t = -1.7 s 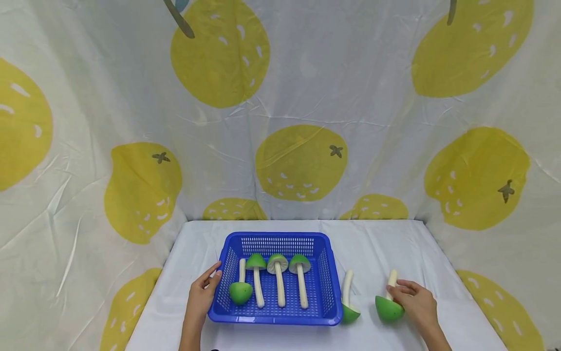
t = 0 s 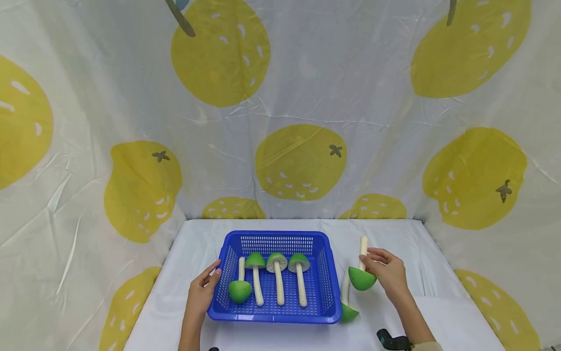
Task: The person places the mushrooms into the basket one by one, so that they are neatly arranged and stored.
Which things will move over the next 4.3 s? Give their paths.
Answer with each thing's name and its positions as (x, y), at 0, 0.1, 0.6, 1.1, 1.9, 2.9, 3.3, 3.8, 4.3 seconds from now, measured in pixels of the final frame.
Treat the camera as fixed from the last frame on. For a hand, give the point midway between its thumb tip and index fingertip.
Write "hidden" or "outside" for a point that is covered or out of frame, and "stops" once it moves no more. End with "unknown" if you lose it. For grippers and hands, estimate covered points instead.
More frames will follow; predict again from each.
green-capped mushroom with white stem: (362, 268) (360, 267) (354, 265) (347, 261) (332, 254) (312, 259) (303, 261) (294, 265) (284, 269)
right hand: (371, 253) (369, 253) (362, 250) (354, 245) (339, 238) (318, 243) (309, 245) (299, 248) (289, 253)

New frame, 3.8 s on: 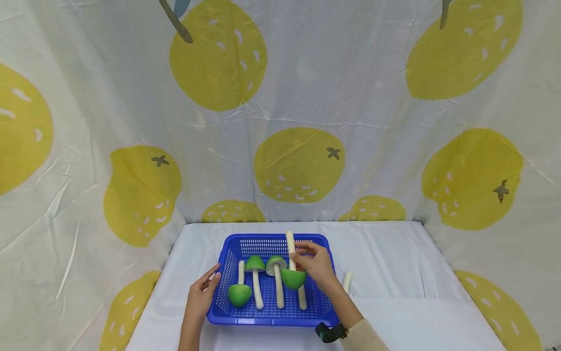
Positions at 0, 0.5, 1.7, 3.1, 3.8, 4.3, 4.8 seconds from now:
green-capped mushroom with white stem: (293, 267) (283, 271) (267, 286) stops
right hand: (298, 251) (288, 256) (270, 270) (273, 276) (276, 272) (286, 267) (299, 263)

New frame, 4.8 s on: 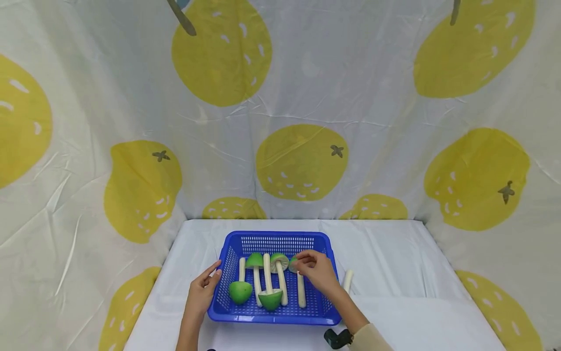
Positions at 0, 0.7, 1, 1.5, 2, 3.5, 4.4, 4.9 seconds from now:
green-capped mushroom with white stem: (347, 286) (347, 286) (347, 286) (347, 286) (347, 286) (350, 301) (352, 301) (356, 297)
right hand: (301, 262) (324, 256) (332, 255) (350, 259) (357, 266) (355, 282) (357, 281) (359, 278)

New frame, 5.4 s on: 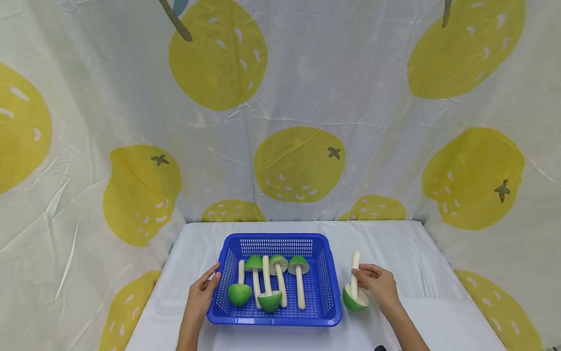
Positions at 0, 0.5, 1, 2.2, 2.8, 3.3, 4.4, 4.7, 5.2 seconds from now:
green-capped mushroom with white stem: (355, 287) (355, 278) (350, 271) (332, 265) (319, 262) (308, 263) (293, 275) (291, 278) (289, 281)
right hand: (362, 269) (363, 260) (358, 253) (339, 245) (325, 244) (314, 246) (297, 258) (294, 261) (292, 264)

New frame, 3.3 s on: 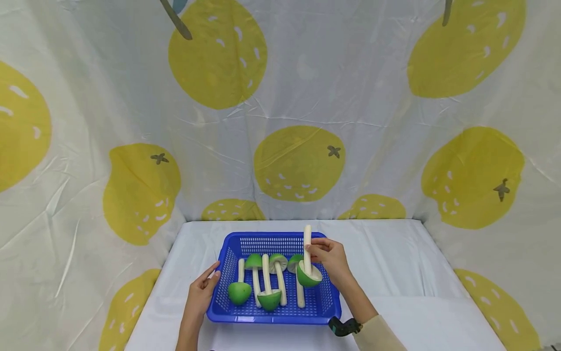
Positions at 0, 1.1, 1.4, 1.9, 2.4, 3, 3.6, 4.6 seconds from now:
green-capped mushroom with white stem: (308, 262) (293, 274) (291, 277) (289, 280) (290, 285) stops
right hand: (313, 245) (297, 257) (294, 260) (291, 263) (291, 269) (296, 272) (299, 270) (305, 266)

